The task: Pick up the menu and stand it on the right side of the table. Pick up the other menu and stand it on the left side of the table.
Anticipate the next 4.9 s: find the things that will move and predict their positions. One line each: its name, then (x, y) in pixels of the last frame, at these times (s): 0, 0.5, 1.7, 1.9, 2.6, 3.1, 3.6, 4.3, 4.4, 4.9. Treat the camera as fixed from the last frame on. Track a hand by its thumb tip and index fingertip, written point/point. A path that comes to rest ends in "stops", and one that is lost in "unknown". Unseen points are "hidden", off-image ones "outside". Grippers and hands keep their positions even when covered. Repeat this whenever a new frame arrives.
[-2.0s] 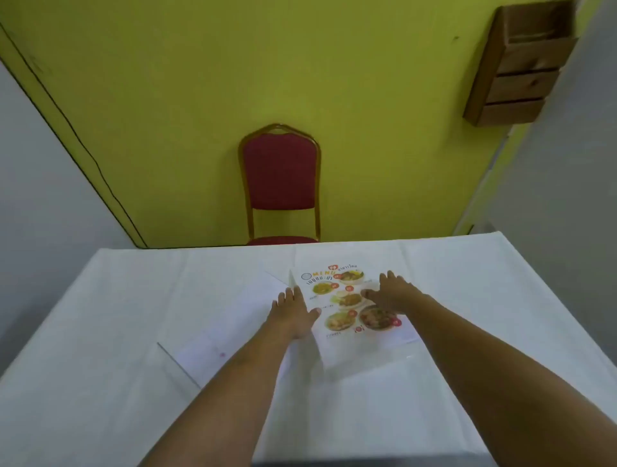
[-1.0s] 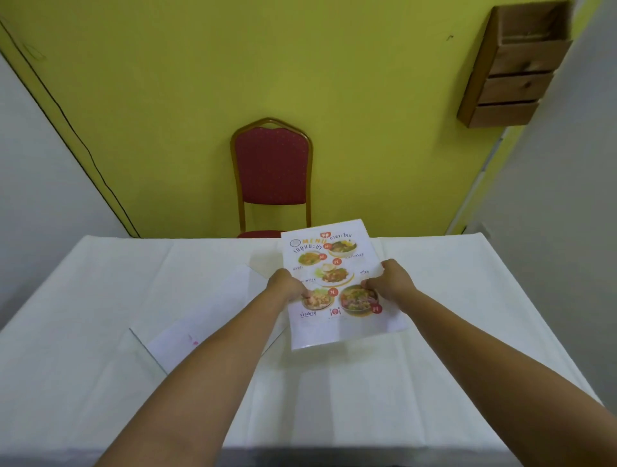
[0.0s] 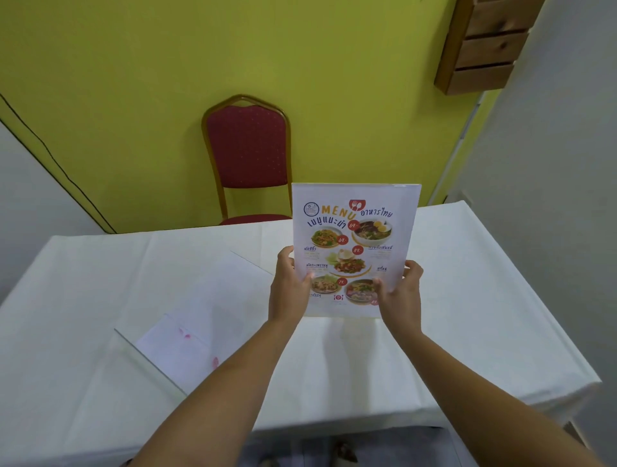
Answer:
Thai food menu in acrylic stand: (351, 253) (350, 262) (278, 264) stops
Chinese food menu in acrylic stand: (207, 318) (207, 318) (214, 322) (210, 323) (213, 263) (211, 265) (166, 267) (51, 288) (56, 291) (79, 290)
left hand: (312, 272)/(293, 251) (303, 281)/(295, 262) (208, 298)/(179, 295) (197, 298)/(172, 293) (189, 255)/(169, 248) (188, 238)/(158, 203) (181, 222)/(160, 174) (23, 245)/outside (6, 252)/outside outside
right hand: (379, 279)/(400, 264) (374, 293)/(402, 272) (212, 345)/(254, 311) (212, 341)/(262, 314) (238, 291)/(271, 255) (243, 292)/(271, 257) (207, 283)/(222, 247) (31, 344)/(45, 288) (38, 317)/(74, 262) (76, 277)/(141, 240)

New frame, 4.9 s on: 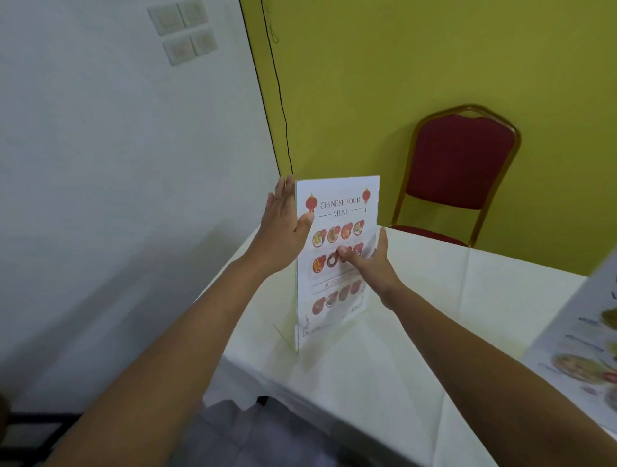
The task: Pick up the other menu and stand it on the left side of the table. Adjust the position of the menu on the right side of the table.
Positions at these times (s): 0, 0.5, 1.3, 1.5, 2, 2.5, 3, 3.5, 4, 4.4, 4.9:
Chinese food menu in acrylic stand: (335, 260) (396, 256) (424, 280) (426, 280) (423, 278) (364, 230) (307, 199) (295, 198) stops
left hand: (310, 210)/(298, 178) (369, 218)/(358, 199) (390, 251)/(378, 236) (392, 268)/(363, 244) (400, 312)/(362, 276) (337, 263)/(315, 240) (284, 228)/(268, 215) (269, 227)/(258, 216) (276, 247)/(257, 232) (330, 278)/(312, 259) (474, 360)/(450, 321)
right hand: (335, 248)/(374, 231) (403, 253)/(475, 241) (432, 290)/(502, 277) (439, 302)/(503, 280) (440, 318)/(501, 288) (379, 260)/(416, 232) (321, 223)/(348, 194) (310, 218)/(333, 192) (318, 234)/(336, 208) (363, 281)/(382, 259) (523, 396)/(550, 372)

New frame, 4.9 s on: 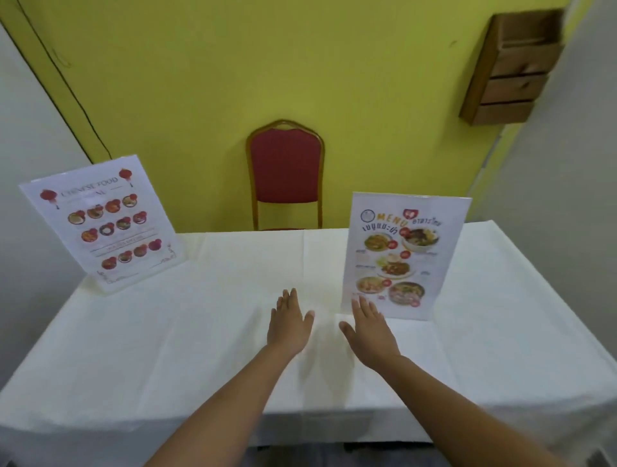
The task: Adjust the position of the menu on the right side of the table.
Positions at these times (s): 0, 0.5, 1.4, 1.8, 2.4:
Thai food menu in acrylic stand: (399, 258) (389, 260) (460, 225) (483, 218) (480, 222)
left hand: (310, 308)/(289, 287) (366, 288)/(339, 256) (430, 234)/(419, 219) (451, 218)/(445, 208) (451, 224)/(444, 208)
right hand: (343, 318)/(356, 295) (418, 306)/(450, 293) (487, 249)/(506, 246) (515, 236)/(529, 236) (515, 243)/(527, 241)

